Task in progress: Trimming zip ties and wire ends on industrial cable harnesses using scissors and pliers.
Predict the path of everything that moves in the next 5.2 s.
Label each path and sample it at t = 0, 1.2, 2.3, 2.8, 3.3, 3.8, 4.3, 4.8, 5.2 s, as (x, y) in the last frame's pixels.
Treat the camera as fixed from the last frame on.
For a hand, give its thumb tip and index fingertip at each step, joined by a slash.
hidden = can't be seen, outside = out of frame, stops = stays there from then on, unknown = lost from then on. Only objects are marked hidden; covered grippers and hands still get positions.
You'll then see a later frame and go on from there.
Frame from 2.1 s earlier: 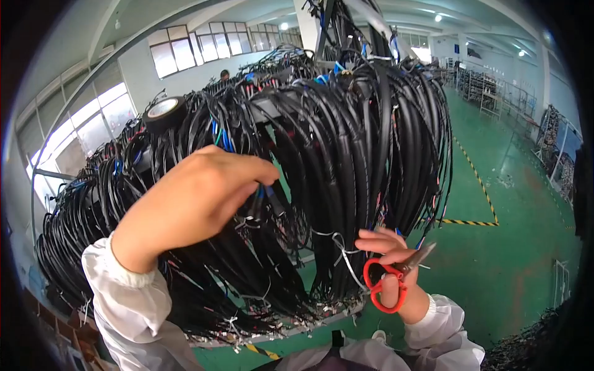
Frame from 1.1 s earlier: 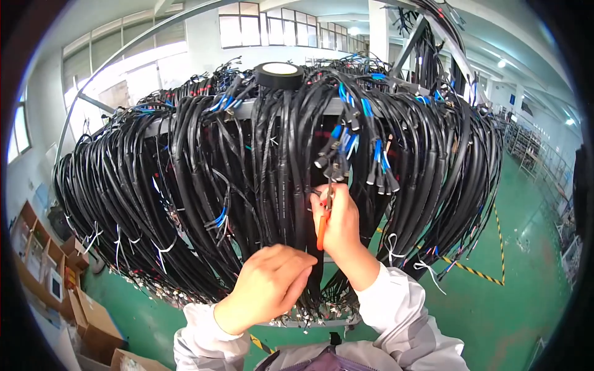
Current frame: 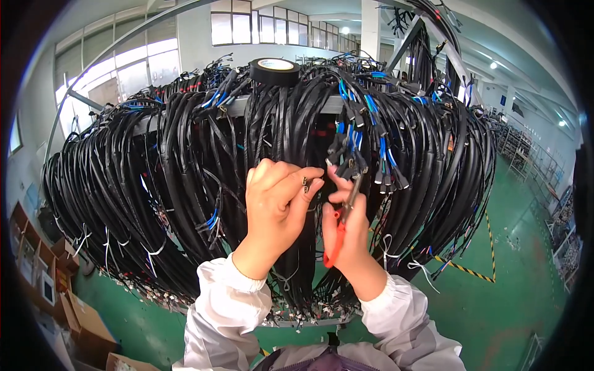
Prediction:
red-handled scissors: (342, 221) (354, 296) (417, 315) (442, 329) (452, 331) (459, 328) (465, 321) (467, 316) (464, 310)
bunch of long black wires with blue ends: hidden (333, 232) (357, 297) (417, 305) (426, 300) (430, 296) (435, 289) (439, 284) (432, 289)
left hand: (318, 182)/(317, 175) (327, 251)/(322, 216) (360, 281)/(361, 293) (390, 254)/(400, 274) (395, 245)/(402, 263) (395, 242)/(397, 260) (394, 240)/(402, 257) (400, 240)/(406, 255) (399, 249)/(409, 263)
right hand: (327, 206)/(336, 189) (345, 294)/(338, 285) (406, 316)/(408, 307) (429, 335)/(429, 302) (436, 339)/(446, 303) (447, 334)/(453, 292) (453, 330)/(460, 287) (457, 326)/(459, 281) (451, 319)/(452, 287)

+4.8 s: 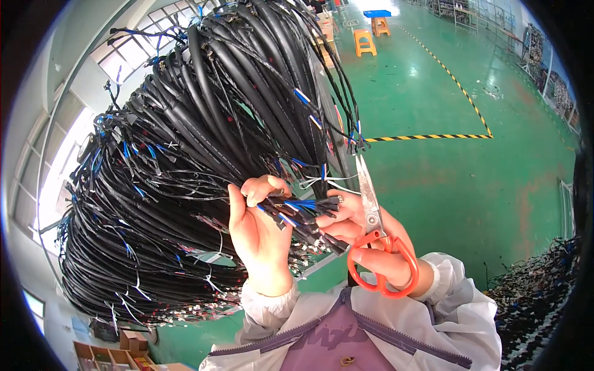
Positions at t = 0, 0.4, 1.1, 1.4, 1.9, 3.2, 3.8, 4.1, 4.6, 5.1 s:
red-handled scissors: (376, 236) (383, 222) (346, 236) (317, 222) (316, 228) (226, 215) (234, 211) (234, 213) (234, 215) (204, 243)
bunch of long black wires with blue ends: (297, 210) (308, 214) (215, 244) (241, 235) (267, 231) hidden hidden hidden hidden hidden
left hand: (228, 185)/(242, 197) (242, 191)/(259, 199) (226, 242)/(221, 240) (253, 233)/(249, 228) (273, 227)/(277, 221) (243, 240)/(242, 237) (161, 192)/(152, 186) (156, 192)/(151, 187) (180, 200)/(159, 185) (123, 256)/(114, 245)
right hand: (361, 254)/(336, 192) (367, 238)/(349, 196) (340, 236)/(328, 229) (310, 219)/(293, 203) (307, 248)/(287, 223) (223, 215)/(210, 206) (230, 214)/(213, 201) (232, 215)/(216, 203) (229, 214)/(216, 211) (199, 242)/(186, 236)

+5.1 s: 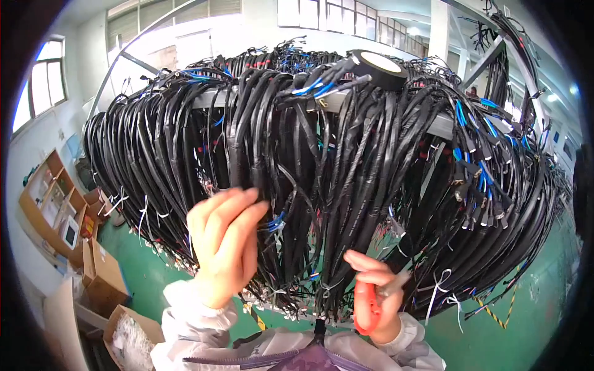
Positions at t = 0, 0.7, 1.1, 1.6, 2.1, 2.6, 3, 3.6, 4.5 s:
red-handled scissors: (374, 299) (348, 291) (360, 284) (352, 280) (351, 279) (349, 278) (323, 289) (310, 287) (311, 286)
thin harness branch with blue wire ends: (276, 224) (276, 224) (283, 242) (293, 218) (258, 209) (252, 217) (252, 231) stops
bunch of blue and white wires with metal terminals: (320, 86) (320, 86) (320, 86) (320, 86) (320, 86) (320, 86) (320, 86) (306, 89) (246, 152)
left hand: (249, 221)/(259, 203) (279, 198)/(288, 191) (298, 239)/(313, 212) (307, 237)/(300, 210) (284, 225)/(285, 219) (283, 236)/(296, 223) (255, 216)/(292, 197) (298, 108)/(301, 93) (262, 148)/(269, 159)
right hand: (358, 287)/(361, 276) (326, 291)/(326, 283) (340, 279)/(341, 277) (332, 272)/(333, 270) (333, 271)/(332, 268) (332, 273)/(330, 267) (306, 270)/(313, 270) (298, 269)/(302, 265) (298, 267)/(302, 263)

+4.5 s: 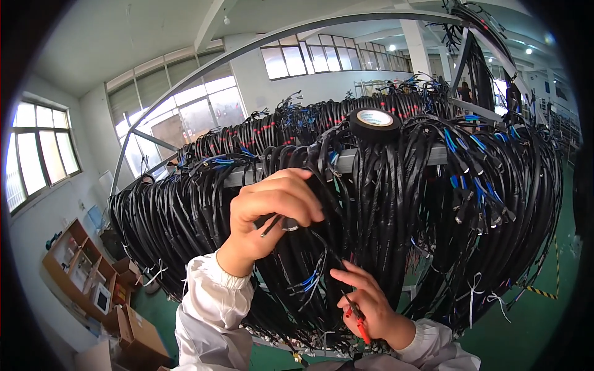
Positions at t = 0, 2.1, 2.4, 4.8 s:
red-handled scissors: (358, 319) (513, 144) (522, 141) outside
roll of black tape: (375, 125) (488, 133) (490, 130) hidden
bunch of blue wires with black-sleeved connectors: hidden (325, 139) (321, 144) (292, 72)
left hand: (298, 217)/(305, 225) (302, 157)/(346, 120) (312, 159)/(346, 115) (312, 94)/(301, 75)
right hand: (343, 306)/(347, 301) (495, 147)/(496, 128) (512, 155)/(491, 118) unknown

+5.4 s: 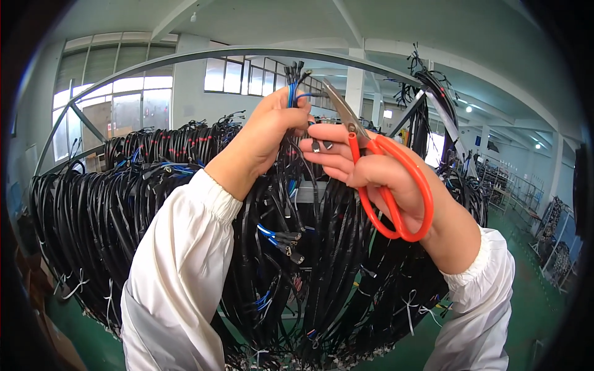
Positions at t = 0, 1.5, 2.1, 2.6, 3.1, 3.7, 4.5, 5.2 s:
red-handled scissors: (371, 153) (405, 195) (436, 210) (433, 158) (373, 152) (363, 169) (362, 179) (360, 178)
bunch of blue wires with black-sleeved connectors: (295, 95) (329, 173) (312, 143) (292, 132) (286, 137) (282, 137) (282, 139) (285, 144)
left hand: (304, 120)/(304, 108) (289, 165)/(341, 151) (321, 154)/(333, 138) (305, 135)/(313, 140) (310, 142)/(314, 157) (303, 151)/(313, 152) (305, 148)/(314, 161) (315, 150)/(311, 171)
right hand: (357, 175)/(318, 136) (390, 221)/(356, 152) (421, 205)/(400, 165) (411, 166)/(407, 115) (383, 144)/(367, 106) (369, 171)/(378, 157) (368, 187)/(378, 174) (368, 177)/(376, 164)

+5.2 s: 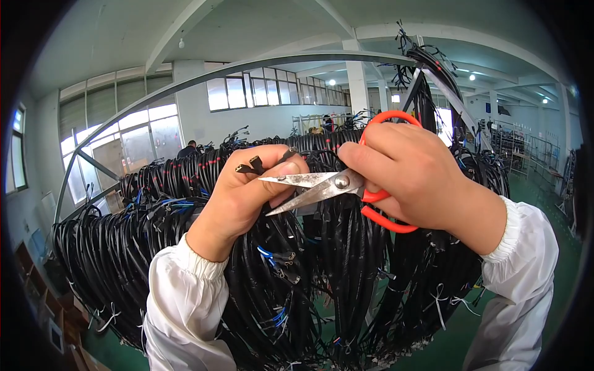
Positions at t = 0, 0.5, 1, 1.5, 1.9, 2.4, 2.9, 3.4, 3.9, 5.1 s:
red-handled scissors: (355, 183) (354, 184) (387, 131) (382, 140) (366, 198) (373, 204) (388, 195) (371, 201) (372, 202) (374, 205)
bunch of blue wires with black-sleeved connectors: (265, 164) (266, 165) (272, 175) (300, 199) (302, 207) (307, 212) (319, 192) (300, 203) stops
left hand: (296, 165)/(300, 186) (297, 167)/(300, 187) (301, 180)/(309, 194) (320, 211)/(324, 213) (317, 216)/(335, 207) (305, 207)/(334, 191) (321, 190)/(335, 183) (316, 198)/(310, 191) (309, 201)/(304, 190) (316, 209)/(312, 193)
right hand: (365, 179)/(368, 165) (365, 184)/(371, 173) (376, 138)/(371, 117) (391, 151)/(371, 124) (378, 196)/(377, 183) (379, 213)/(389, 197) (390, 207)/(390, 194) (374, 212)/(384, 202) (383, 214)/(375, 192) (377, 220)/(387, 200)

